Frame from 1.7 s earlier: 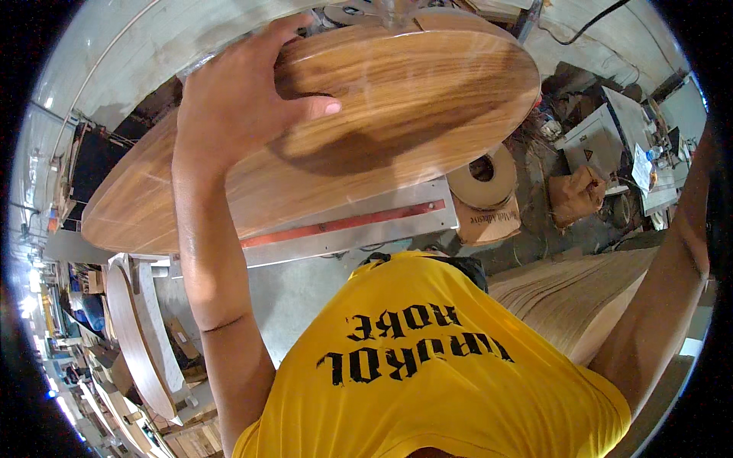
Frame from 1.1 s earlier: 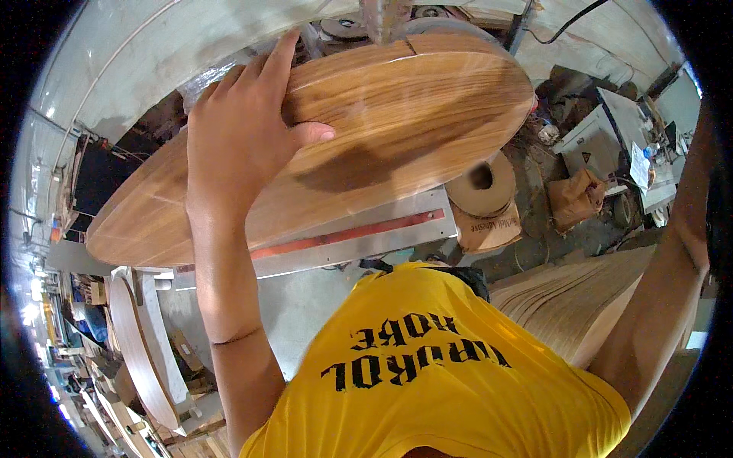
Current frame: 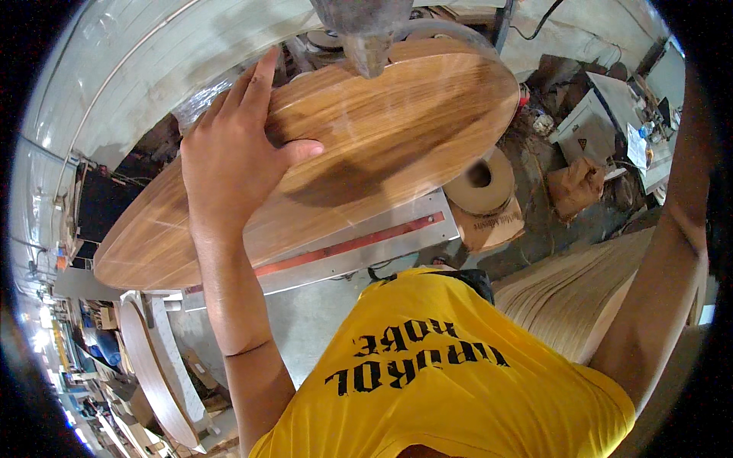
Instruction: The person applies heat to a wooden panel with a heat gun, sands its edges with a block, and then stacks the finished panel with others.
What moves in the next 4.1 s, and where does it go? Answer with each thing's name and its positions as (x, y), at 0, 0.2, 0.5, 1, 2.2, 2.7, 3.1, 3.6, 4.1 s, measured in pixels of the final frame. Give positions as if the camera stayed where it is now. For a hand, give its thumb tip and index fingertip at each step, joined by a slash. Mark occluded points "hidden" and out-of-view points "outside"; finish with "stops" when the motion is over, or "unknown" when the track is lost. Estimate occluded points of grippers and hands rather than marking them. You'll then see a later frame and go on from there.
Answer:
blue and grey heat gun: (362, 17) (357, 14) (360, 16) (352, 13) (491, 197) (492, 192) (488, 192) (485, 195) (603, 132)
left hand: (322, 153)/(275, 48) (307, 148)/(272, 50) (308, 150)/(269, 53) unknown
right hand: (483, 44)/(461, 4) (486, 46)/(463, 4) (490, 46)/(465, 6) (495, 49)/(470, 9) (534, 181)/(550, 175) (533, 179)/(549, 171) (531, 186)/(548, 169) (527, 181)/(548, 173) (612, 117)/(632, 91)

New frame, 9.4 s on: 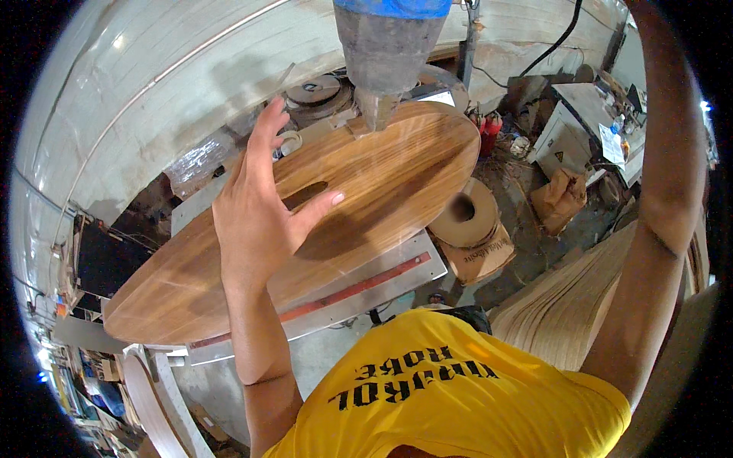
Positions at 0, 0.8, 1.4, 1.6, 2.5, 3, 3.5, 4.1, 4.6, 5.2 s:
oval wood-grain panel: (307, 229) (367, 196) (348, 274) (360, 272) (396, 218) (348, 205) (304, 222) (297, 242) (290, 224) (284, 221)
blue and grey heat gun: hidden (598, 111) (492, 223) (484, 221) (476, 217) (471, 214) stops
flat grey sanding block: hidden hidden hidden hidden hidden (312, 183) (475, 39) (399, 142) (385, 121) (361, 135)
left hand: (336, 196)/(274, 102) (311, 200)/(268, 127) (174, 168)/(173, 173) (286, 174)/(228, 156) (267, 179)/(247, 198) (297, 157)/(278, 172) (368, 224)/(255, 131) (334, 214)/(334, 159) (331, 201)/(334, 162) (331, 211)/(298, 162)

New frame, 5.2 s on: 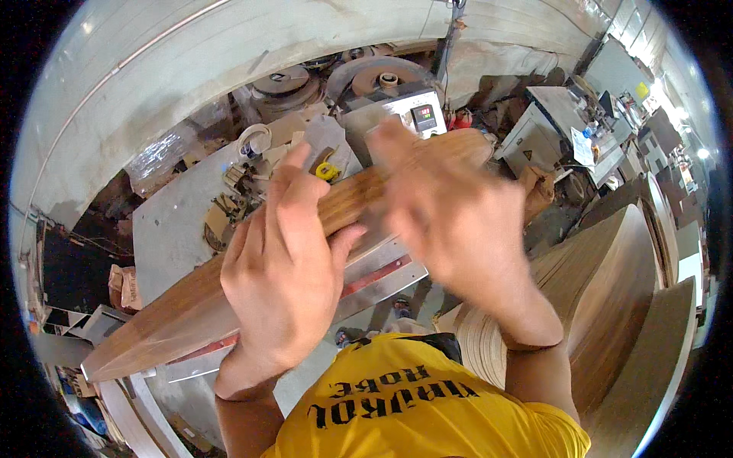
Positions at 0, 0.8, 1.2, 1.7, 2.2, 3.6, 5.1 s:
oval wood-grain panel: (292, 250) (311, 236) (288, 246) (293, 254) (296, 237) (283, 269) (280, 248)
flat grey sanding block: (392, 149) (391, 147) (377, 151) (447, 130) (415, 124) (398, 143) (392, 131)
left hand: (342, 231)/(315, 180) (345, 221)/(286, 138) (348, 225)/(290, 125) (354, 232)/(310, 132) (332, 220)/(271, 109) (351, 249)/(315, 145) (357, 231)/(318, 141)
right hand: (400, 179)/(378, 135) (415, 220)/(393, 167) (416, 207)/(390, 157) (456, 176)/(455, 119) (431, 191)/(409, 130) (434, 180)/(415, 117) (431, 172)/(404, 116)

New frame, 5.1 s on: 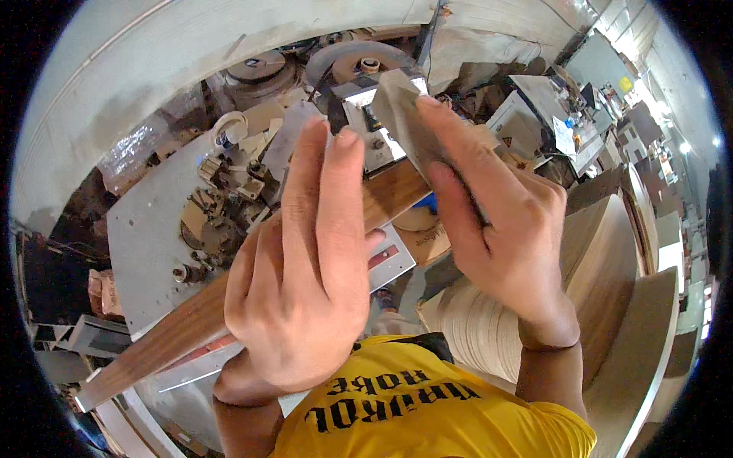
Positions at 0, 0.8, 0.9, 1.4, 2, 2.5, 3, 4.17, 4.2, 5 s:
oval wood-grain panel: (281, 263) (284, 280) (283, 278) (308, 269) (301, 258) (318, 239) (310, 268) (293, 301) (287, 304) (322, 285)
flat grey sanding block: (410, 124) (464, 107) (459, 106) (388, 131) (477, 89) (385, 126) (359, 146) (377, 204) (387, 196) (435, 155)
left hand: (364, 235)/(330, 134) (341, 208)/(348, 150) (340, 205)/(345, 148) (323, 192)/(318, 115) (331, 180)/(265, 70) (313, 190)/(295, 78) (330, 193)/(313, 146) (318, 283)/(226, 186) (313, 281)/(220, 184) (326, 267)/(208, 169)
right hand: (450, 171)/(427, 107) (483, 128)/(483, 81) (471, 132)/(475, 84) (353, 200)/(352, 129) (467, 145)/(477, 88) (380, 185)/(384, 126) (382, 187)/(375, 131) (427, 231)/(417, 182) (433, 216)/(425, 166) (452, 195)/(448, 147)

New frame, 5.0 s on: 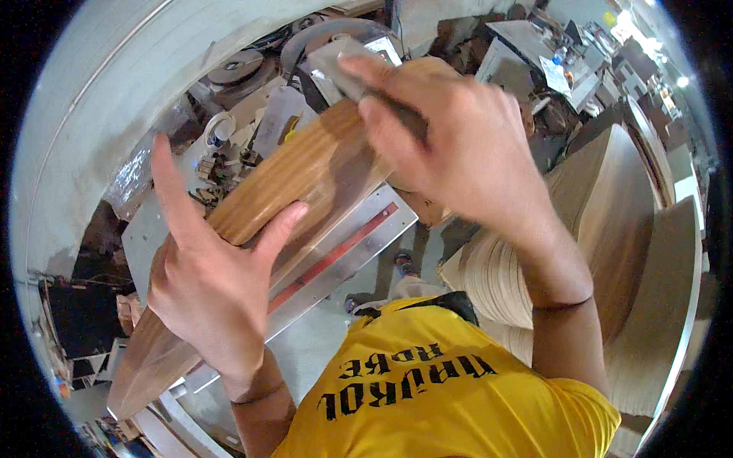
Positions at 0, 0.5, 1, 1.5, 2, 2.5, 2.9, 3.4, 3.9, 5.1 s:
oval wood-grain panel: (281, 223) (280, 230) (277, 230) (287, 212) (325, 161) (341, 118) (329, 127) (314, 134) (314, 134) hidden
flat grey sanding block: (361, 80) (385, 59) (295, 91) (348, 65) (455, 158) (394, 214) (378, 217) (381, 216) (379, 217) (532, 201)
left hand: (287, 209)/(168, 139) (289, 175)/(209, 115) (266, 175)/(187, 99) (275, 160)/(191, 80) (298, 131)/(289, 72) (303, 101)/(277, 38) (293, 97)/(258, 43) (276, 96)/(246, 38) (277, 95)/(246, 36) unknown
right hand: (385, 110)/(376, 71) (401, 75)/(393, 42) (297, 143)/(301, 100) (353, 98)/(355, 71) (462, 168)/(459, 156) (394, 228)/(399, 208) (379, 232)/(389, 215) (380, 228)/(391, 212) (379, 230)/(389, 214) (518, 220)/(541, 211)

